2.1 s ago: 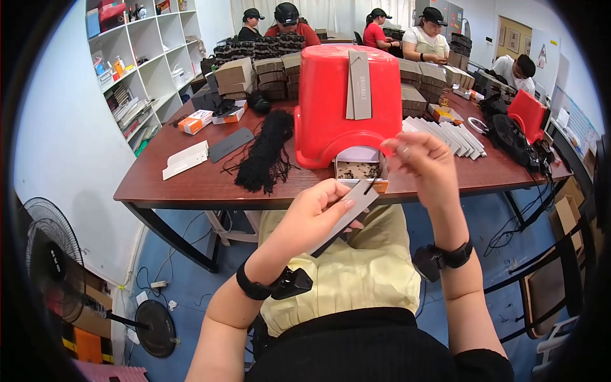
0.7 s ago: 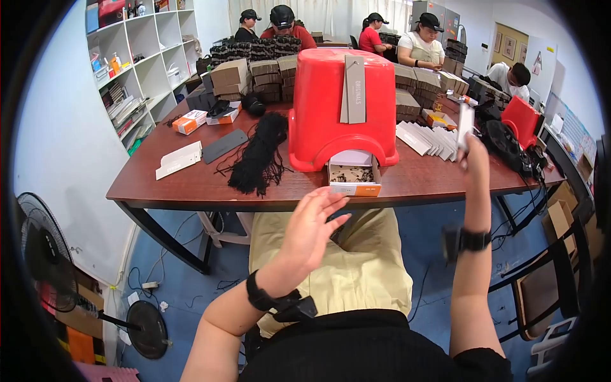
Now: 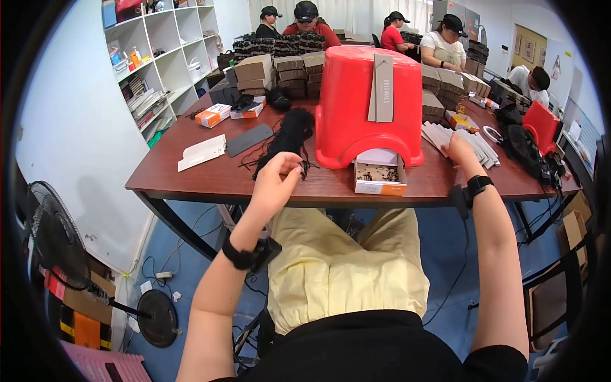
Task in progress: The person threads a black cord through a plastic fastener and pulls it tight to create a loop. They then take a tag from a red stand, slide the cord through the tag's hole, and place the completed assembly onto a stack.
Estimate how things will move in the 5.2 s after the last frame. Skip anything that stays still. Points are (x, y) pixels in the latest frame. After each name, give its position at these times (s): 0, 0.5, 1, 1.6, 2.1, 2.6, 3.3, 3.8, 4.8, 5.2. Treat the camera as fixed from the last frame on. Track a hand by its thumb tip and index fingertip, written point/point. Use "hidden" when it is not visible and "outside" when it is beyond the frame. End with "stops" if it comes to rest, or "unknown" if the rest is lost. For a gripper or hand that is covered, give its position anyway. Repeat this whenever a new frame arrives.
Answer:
black cord: hidden hidden (357, 164) (379, 169) (378, 167) (380, 166) (378, 167) (378, 168) (372, 227) (366, 240)
left hand: (298, 169)/(299, 161) (311, 159)/(306, 156) (350, 147)/(352, 147) (373, 170)/(375, 169) (372, 169)/(375, 167) (374, 172)/(376, 168) (374, 172)/(372, 168) (373, 171)/(372, 169) (364, 232)/(371, 229) (359, 216)/(367, 213)
right hand: (443, 145)/(453, 141) (438, 131)/(447, 124) (378, 177)/(386, 165) (389, 167)/(393, 161) (385, 163)/(384, 161) (389, 168)/(386, 160) (387, 165)/(384, 168) (382, 173)/(381, 173) (389, 218)/(378, 232) (369, 259)/(364, 266)

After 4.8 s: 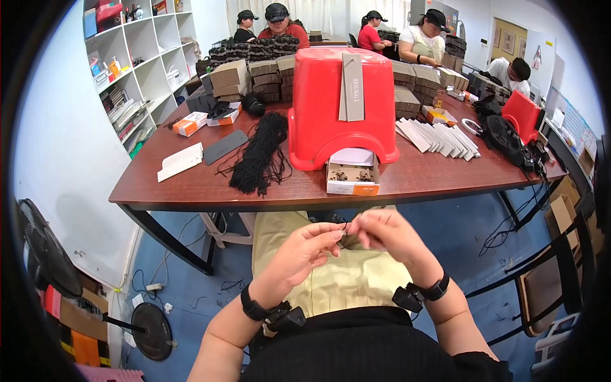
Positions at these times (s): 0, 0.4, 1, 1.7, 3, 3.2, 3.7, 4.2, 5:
black cord: (346, 227) (340, 240) (355, 241) (339, 256) (346, 260) (350, 252) (342, 231) (355, 264) (357, 221)
left hand: (338, 232)/(345, 229) (331, 217)/(340, 214) (354, 258)/(361, 253) (330, 234)/(339, 226) (344, 244)/(346, 242) (348, 244)/(351, 240) (346, 238)/(345, 225) (357, 251)/(361, 246) (343, 236)/(344, 232)
right hand: (363, 217)/(353, 232) (345, 259)/(341, 266) (364, 221)/(348, 237) (349, 261)/(343, 263) (357, 238)/(350, 231) (358, 238)/(350, 232) (360, 227)/(358, 218) (359, 241)/(347, 241) (370, 207)/(372, 201)

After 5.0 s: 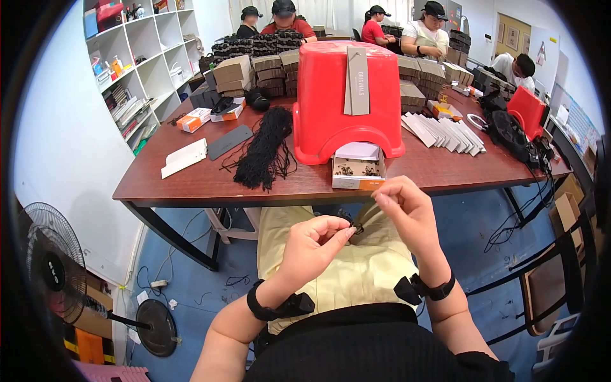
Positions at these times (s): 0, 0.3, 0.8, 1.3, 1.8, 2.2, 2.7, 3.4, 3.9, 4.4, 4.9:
black cord: (363, 216) (350, 227) (354, 218) (354, 218) (359, 224) (362, 227) (358, 228) (357, 239) (355, 243) (364, 239) (357, 247)
left hand: (349, 231)/(350, 228) (352, 228)/(352, 225) (350, 225)/(351, 221) (349, 220)/(353, 218) (347, 221)/(354, 222) (351, 229)/(357, 224) (351, 229)/(353, 220) (346, 243)/(350, 235) (344, 246)/(352, 230) (344, 245)/(358, 234) (351, 245)/(354, 239)
right hand: (376, 202)/(378, 196) (355, 228)/(356, 219) (362, 224)/(365, 215) (362, 221)/(363, 215) (374, 217)/(371, 204) (370, 224)/(356, 226) (365, 229)/(355, 228) (370, 238)/(366, 239) (373, 244)/(371, 244) unknown

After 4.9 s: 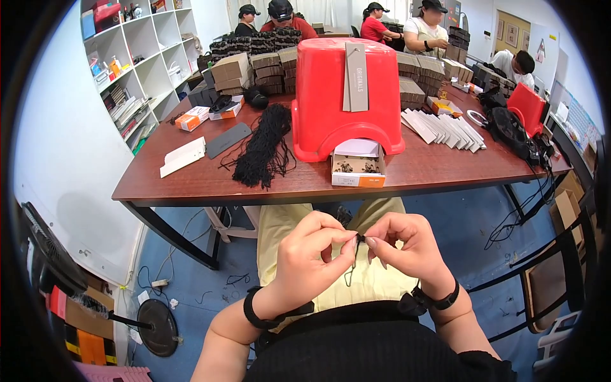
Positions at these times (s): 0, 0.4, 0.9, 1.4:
left hand: (351, 243)/(354, 237) (350, 238)/(351, 236) (356, 232)/(365, 233) (354, 244)/(362, 246)

